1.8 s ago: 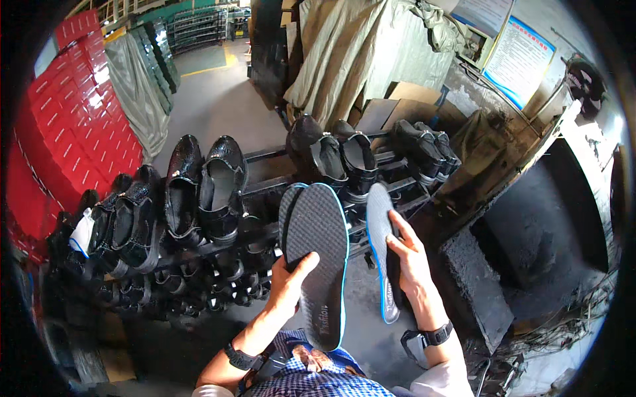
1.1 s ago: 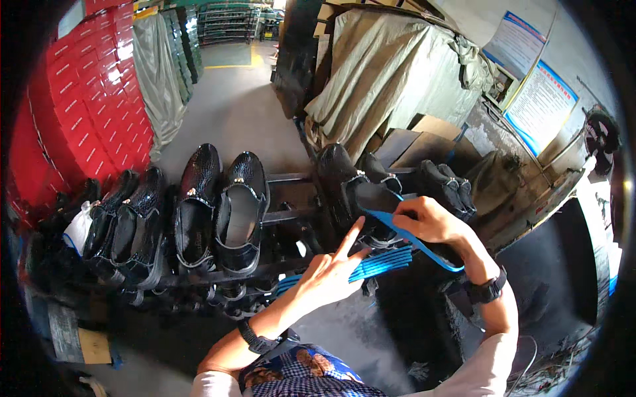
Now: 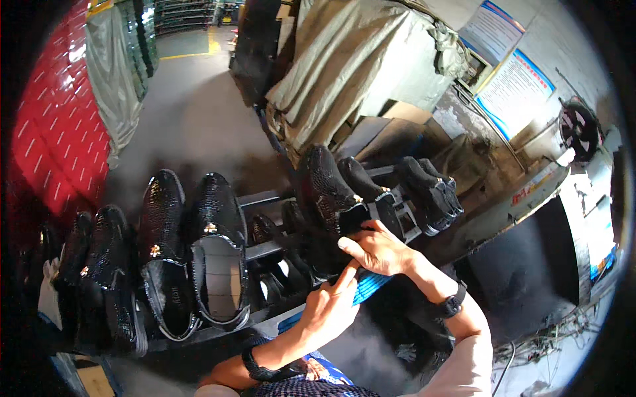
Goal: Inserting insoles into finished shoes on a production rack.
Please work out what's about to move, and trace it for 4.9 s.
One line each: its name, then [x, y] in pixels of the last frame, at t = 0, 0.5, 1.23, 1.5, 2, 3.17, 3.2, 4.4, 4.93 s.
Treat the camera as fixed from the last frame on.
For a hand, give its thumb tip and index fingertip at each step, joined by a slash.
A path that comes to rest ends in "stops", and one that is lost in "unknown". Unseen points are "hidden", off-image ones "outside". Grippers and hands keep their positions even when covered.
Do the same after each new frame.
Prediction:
stack of black and blue insoles: [348, 295] [418, 286] [415, 273] [414, 266] [434, 257] [430, 248] [423, 247] [412, 242] [425, 250]
black and blue insole: hidden hidden [446, 268] [452, 258] [476, 218] [439, 225] [430, 224] [447, 200] [447, 200]
left hand: [352, 301]/[353, 285] [413, 307]/[402, 283] [421, 278]/[406, 269] [419, 271]/[406, 262] [436, 264]/[434, 248] [434, 246]/[437, 234] [430, 246]/[434, 234] [411, 244]/[402, 242] [431, 250]/[415, 240]
right hand: [351, 240]/[356, 258] [438, 298]/[436, 272] [448, 264]/[449, 258] [451, 257]/[452, 243] [468, 235]/[466, 201] [411, 185]/[407, 181] [404, 191]/[401, 189] [421, 271]/[440, 242] [487, 227]/[477, 214]

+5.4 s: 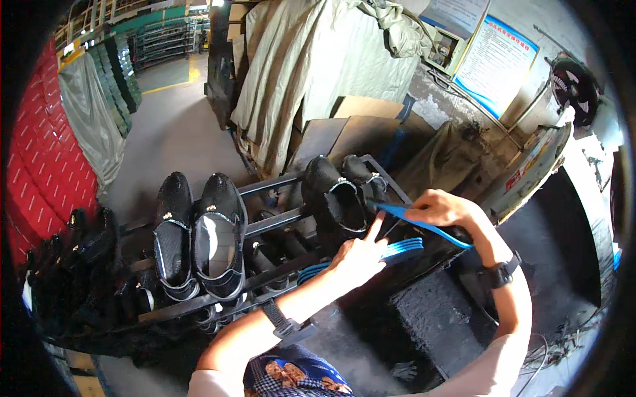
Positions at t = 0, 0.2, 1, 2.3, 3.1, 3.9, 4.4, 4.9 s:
stack of black and blue insoles: [363, 257] [368, 255] [368, 244] [257, 299] [226, 315] [237, 316] [180, 339] [128, 356]
black and blue insole: [417, 218] [402, 209] hidden hidden hidden hidden hidden hidden
black and blue insole: hidden hidden hidden [336, 249] [237, 256] [200, 263] [173, 268] hidden
left hand: [382, 265]/[384, 241] [384, 262]/[380, 245] [368, 245]/[365, 214] [253, 315]/[237, 296] [237, 311]/[240, 295] [242, 316]/[244, 301] [174, 333]/[183, 324] [125, 359]/[122, 348]
right hand: [408, 217]/[411, 215] [389, 202]/[392, 202] [356, 199]/[359, 204] [344, 248]/[344, 201] [231, 243]/[242, 249] [228, 240]/[248, 246] [197, 363]/[194, 333] [172, 343]/[169, 287]

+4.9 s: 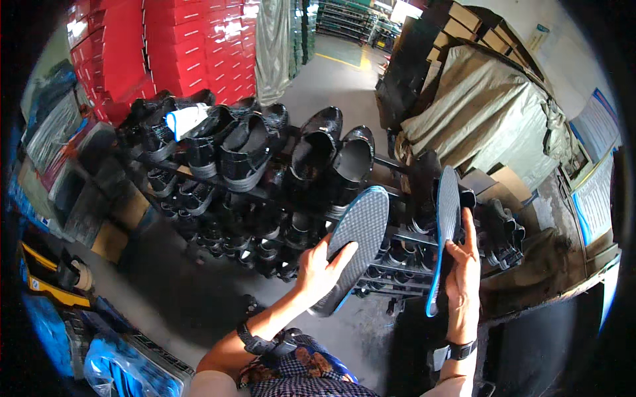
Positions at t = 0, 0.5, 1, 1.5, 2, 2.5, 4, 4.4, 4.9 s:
stack of black and blue insoles: [352, 246] [316, 221] [327, 228] [336, 223] [309, 226] [244, 227] [239, 196] [217, 189] [176, 155]
black and blue insole: [444, 238] [380, 176] [380, 195] [366, 179] [348, 161] hidden hidden hidden hidden
black and blue insole: hidden hidden hidden hidden hidden [310, 226] hidden [257, 139] [257, 139]
left hand: [351, 247]/[343, 237] [334, 224]/[339, 212] [335, 227]/[338, 222] [328, 225]/[336, 220] [303, 215]/[308, 224] [233, 224]/[236, 229] [236, 199]/[233, 196] [209, 184]/[221, 178] [161, 167]/[182, 167]
right hand: [448, 246]/[460, 213] [399, 179]/[394, 199] [372, 172]/[374, 177] [360, 173]/[363, 188] [299, 254]/[345, 227] [317, 240]/[346, 212] [275, 156]/[281, 163] [247, 118]/[262, 116] [165, 200]/[190, 146]

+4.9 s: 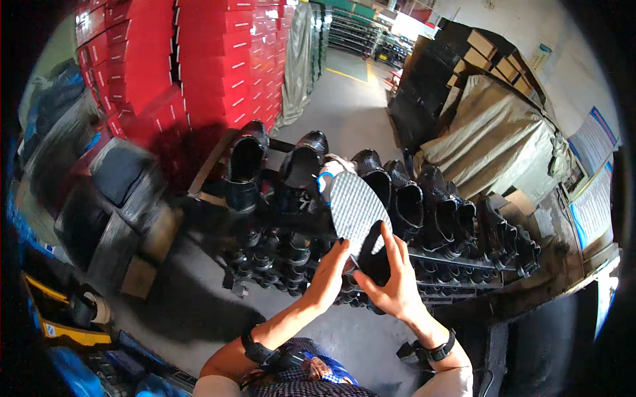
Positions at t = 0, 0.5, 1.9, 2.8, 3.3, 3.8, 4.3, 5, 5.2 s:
stack of black and blue insoles: [362, 228] [349, 187] hidden hidden hidden hidden hidden hidden hidden
left hand: [343, 241]/[358, 236] [297, 209]/[296, 184] [308, 221]/[317, 203] outside outside [511, 331]/[506, 336] [455, 320]/[454, 322] [436, 338]/[436, 337] [430, 349]/[430, 348]
right hand: [362, 277]/[392, 223] [350, 184]/[343, 196] [318, 180]/[327, 188] [377, 392]/[353, 389] [388, 391]/[371, 388] [437, 381]/[423, 377] [479, 376]/[477, 370] outside outside

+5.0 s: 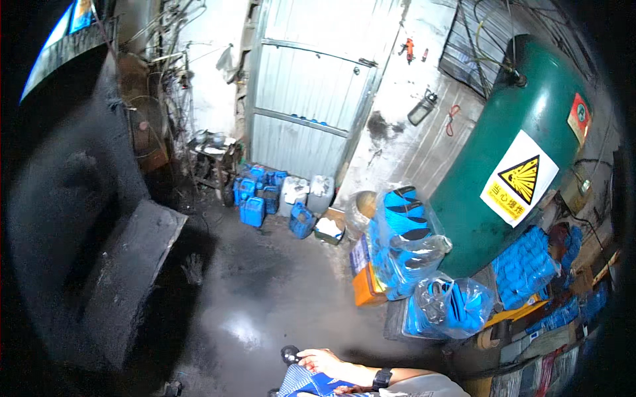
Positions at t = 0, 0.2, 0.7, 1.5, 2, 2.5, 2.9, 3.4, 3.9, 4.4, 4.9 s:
pink thread snips: [425, 55] [425, 55] [425, 55] [425, 55] [425, 55] [425, 54] [428, 54] [412, 50] [319, 124] [276, 263] outside
left hand: outside outside [334, 196]/[343, 205] [311, 95]/[323, 100] [289, 188]/[292, 194] [266, 249]/[268, 252] [279, 243]/[279, 244] [286, 234]/[285, 237] [299, 161]/[299, 165] [285, 276]/[284, 268] outside/[274, 391]
right hand: [305, 359]/[297, 355] [331, 336]/[327, 339] [386, 280]/[379, 269] [370, 183]/[365, 184] [419, 78]/[421, 78] [420, 58]/[430, 60] [425, 57]/[430, 60] [411, 56]/[414, 55] [323, 129]/[318, 124] [282, 243]/[248, 235] outside

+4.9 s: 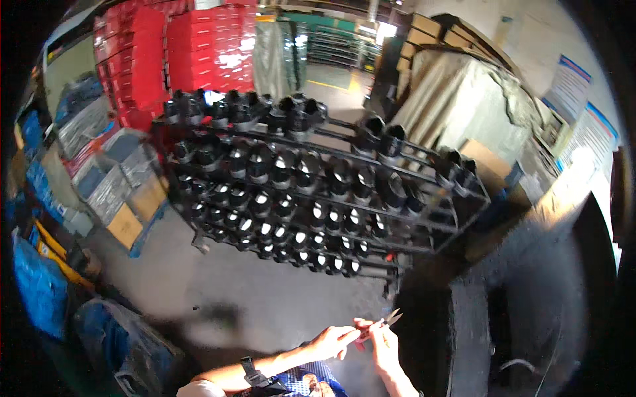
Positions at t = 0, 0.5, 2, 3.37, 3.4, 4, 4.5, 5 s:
pink thread snips: [380, 326] [352, 182] hidden [239, 253] [238, 259] [220, 280] [213, 282] [201, 309]
left hand: [355, 335]/[359, 340] [234, 292]/[242, 294] [238, 126]/[241, 110] [177, 161]/[169, 151] [179, 160]/[170, 150] [189, 162]/[182, 157] [187, 166]/[177, 157] [196, 193]/[199, 182]
right hand: [374, 325]/[363, 325] [346, 187]/[342, 179] [264, 100]/[263, 99] [243, 256]/[246, 259] [243, 261]/[246, 264] [227, 290]/[227, 295] [220, 294]/[221, 299] [205, 322]/[212, 328]

